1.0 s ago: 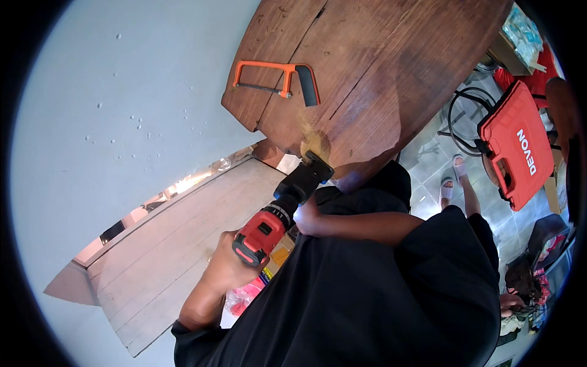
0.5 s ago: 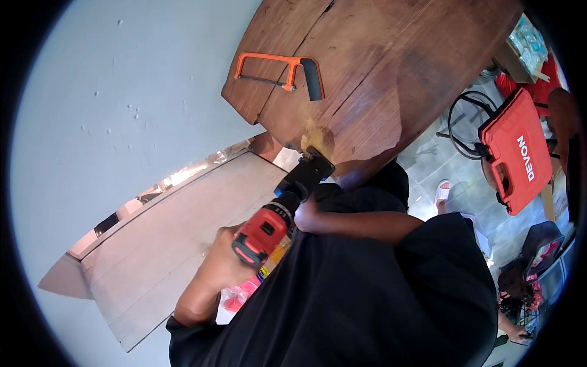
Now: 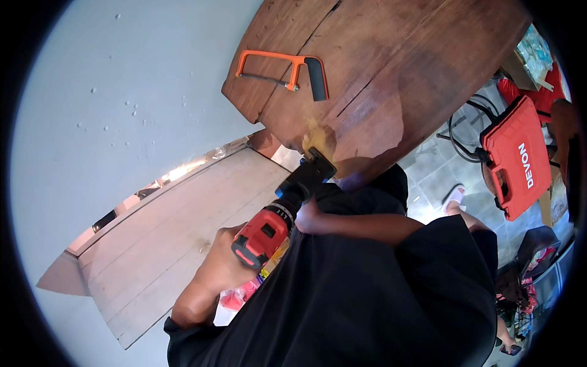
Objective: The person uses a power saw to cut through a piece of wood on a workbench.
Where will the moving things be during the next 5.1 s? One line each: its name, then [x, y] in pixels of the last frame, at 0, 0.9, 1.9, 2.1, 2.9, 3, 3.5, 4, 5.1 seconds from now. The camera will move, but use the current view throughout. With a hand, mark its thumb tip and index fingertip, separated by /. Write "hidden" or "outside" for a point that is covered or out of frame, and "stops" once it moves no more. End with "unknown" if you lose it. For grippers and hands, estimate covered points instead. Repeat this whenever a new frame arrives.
left hand: [262, 257]/[263, 241] [252, 250]/[250, 238] stops

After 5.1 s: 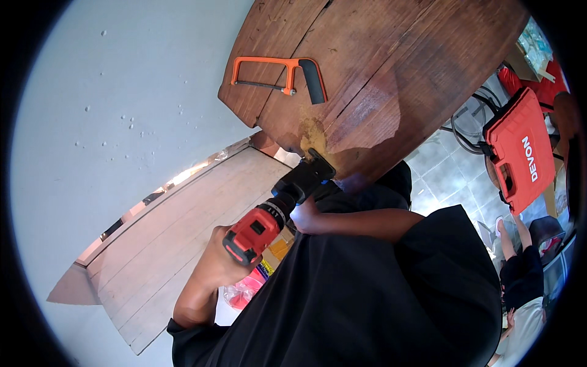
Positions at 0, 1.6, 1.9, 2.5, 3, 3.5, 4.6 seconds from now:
red and black power saw: [275, 209] [278, 210] [276, 208] [275, 208] [278, 206] [279, 192] [251, 227]
left hand: [257, 255]/[256, 243] [259, 257]/[257, 246] [257, 255]/[256, 244] [257, 256]/[256, 244] [260, 256]/[259, 243] [268, 249]/[262, 220] [191, 267]/[193, 256]
right hand: [279, 193]/[278, 191] [280, 189]/[279, 188] [282, 184]/[278, 189] [279, 190]/[276, 192] [278, 191]/[278, 188] [281, 187]/[281, 185] [250, 266]/[264, 229]

